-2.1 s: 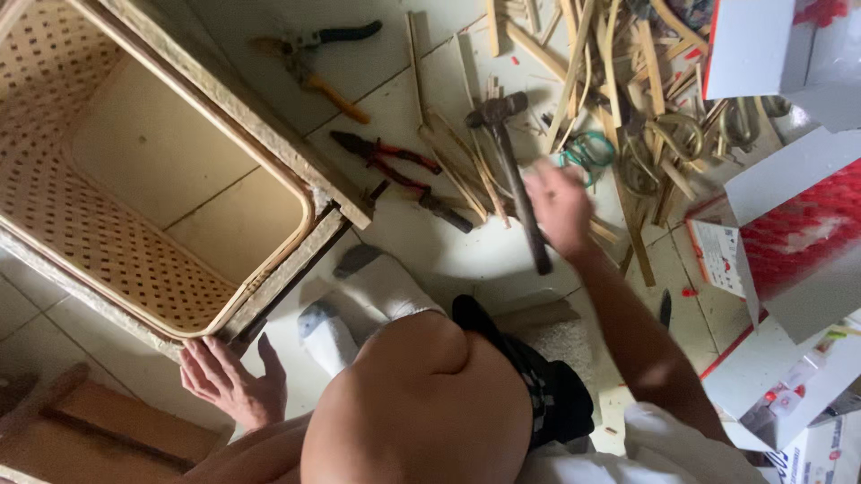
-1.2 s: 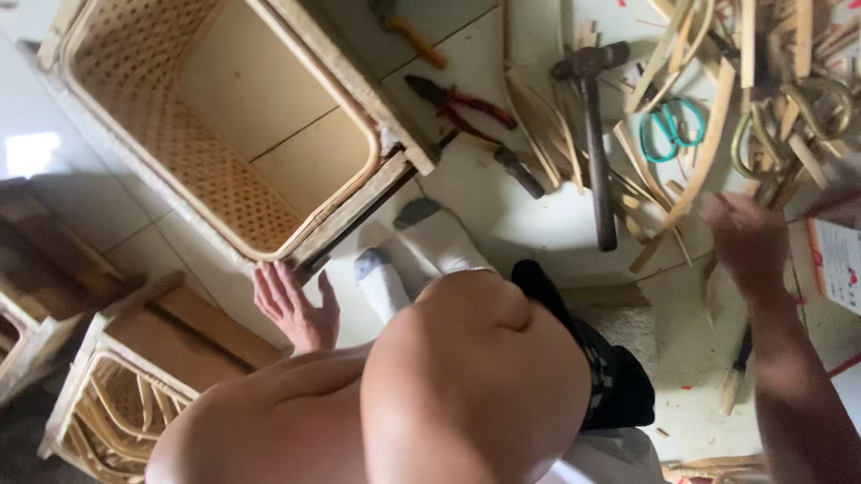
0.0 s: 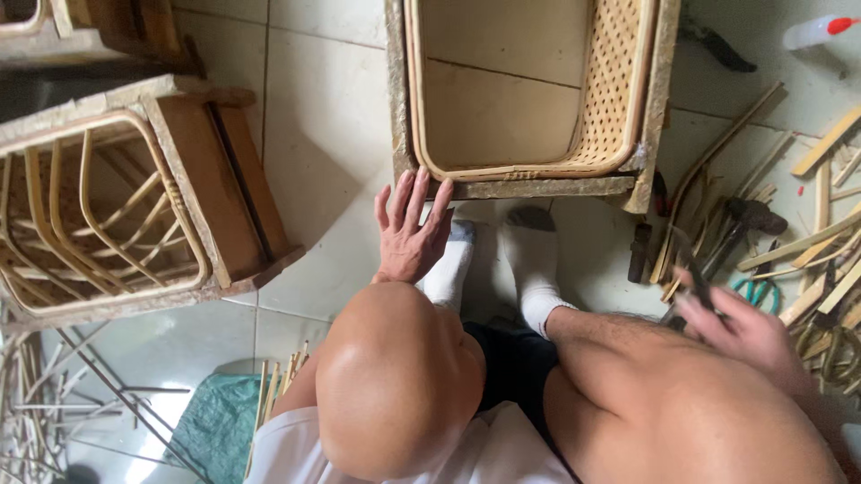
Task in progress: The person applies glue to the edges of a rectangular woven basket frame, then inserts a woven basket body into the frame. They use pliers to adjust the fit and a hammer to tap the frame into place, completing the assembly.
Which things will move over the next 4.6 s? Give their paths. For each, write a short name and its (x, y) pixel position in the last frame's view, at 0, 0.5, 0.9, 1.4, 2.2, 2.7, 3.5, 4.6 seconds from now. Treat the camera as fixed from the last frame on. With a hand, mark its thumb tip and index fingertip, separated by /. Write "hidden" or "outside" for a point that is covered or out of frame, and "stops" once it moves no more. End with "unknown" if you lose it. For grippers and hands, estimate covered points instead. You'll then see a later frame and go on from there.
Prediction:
long knife with wooden handle: (706, 296) (627, 234) (599, 222) (601, 218) (575, 189) (605, 228) (563, 204) (752, 292)
left hand: (446, 207)/(450, 181) (448, 211)/(435, 178) (447, 208)/(438, 176) (445, 208)/(438, 175) (450, 206)/(441, 172) (456, 210)/(430, 161) (444, 196)/(432, 154) (481, 189)/(467, 171)
right hand: (650, 309)/(645, 311) (567, 221)/(552, 198) (560, 208)/(529, 178) (552, 212)/(530, 184) (508, 184)/(523, 192) (587, 224)/(554, 184) (518, 200)/(525, 202) (732, 291)/(766, 284)

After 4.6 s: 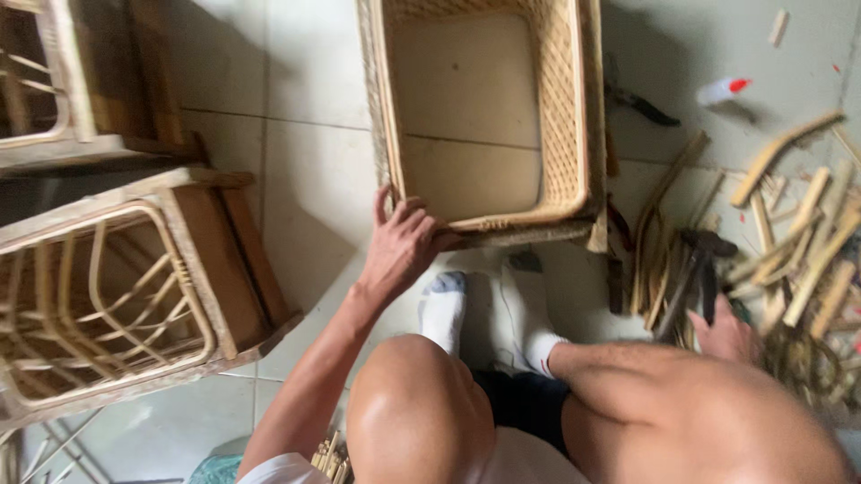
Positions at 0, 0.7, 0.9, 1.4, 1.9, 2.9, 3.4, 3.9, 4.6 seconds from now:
woven rectangular basket: (484, 108) (469, 95) (471, 68) (494, 38) outside outside outside outside hidden
wooden box mold frame: (484, 118) (484, 118) (484, 118) (484, 118) (484, 118) (484, 118) (485, 61) (490, 86) (472, 111)
left hand: (455, 239)/(442, 224) (386, 164)/(368, 118) (391, 163)/(370, 121) (374, 142)/(357, 103) (310, 38)/outside outside outside (440, 2)/outside (428, 240)/(414, 195)
right hand: (693, 307)/(720, 297) (559, 141)/(566, 93) (569, 141)/(580, 89) (602, 132)/(619, 92) (851, 5)/(850, 2) outside (543, 4)/(547, 16) (547, 26)/(565, 14) (558, 246)/(574, 232)

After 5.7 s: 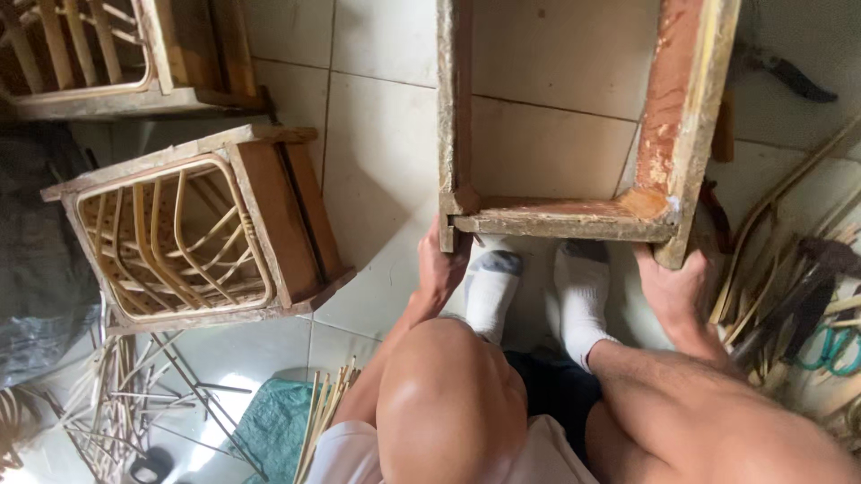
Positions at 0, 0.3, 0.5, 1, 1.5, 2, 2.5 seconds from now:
wooden box mold frame: (572, 108) (574, 105) (587, 107) (528, 61) (540, 79) (534, 66) (550, 63)
left hand: (466, 227)/(458, 212) (465, 221)/(455, 204) (474, 223)/(459, 200) (395, 58)/(362, 37) outside outside outside
right hand: (636, 241)/(650, 244) (630, 242)/(646, 238) (617, 242)/(639, 233) (663, 74)/(720, 15) outside outside outside

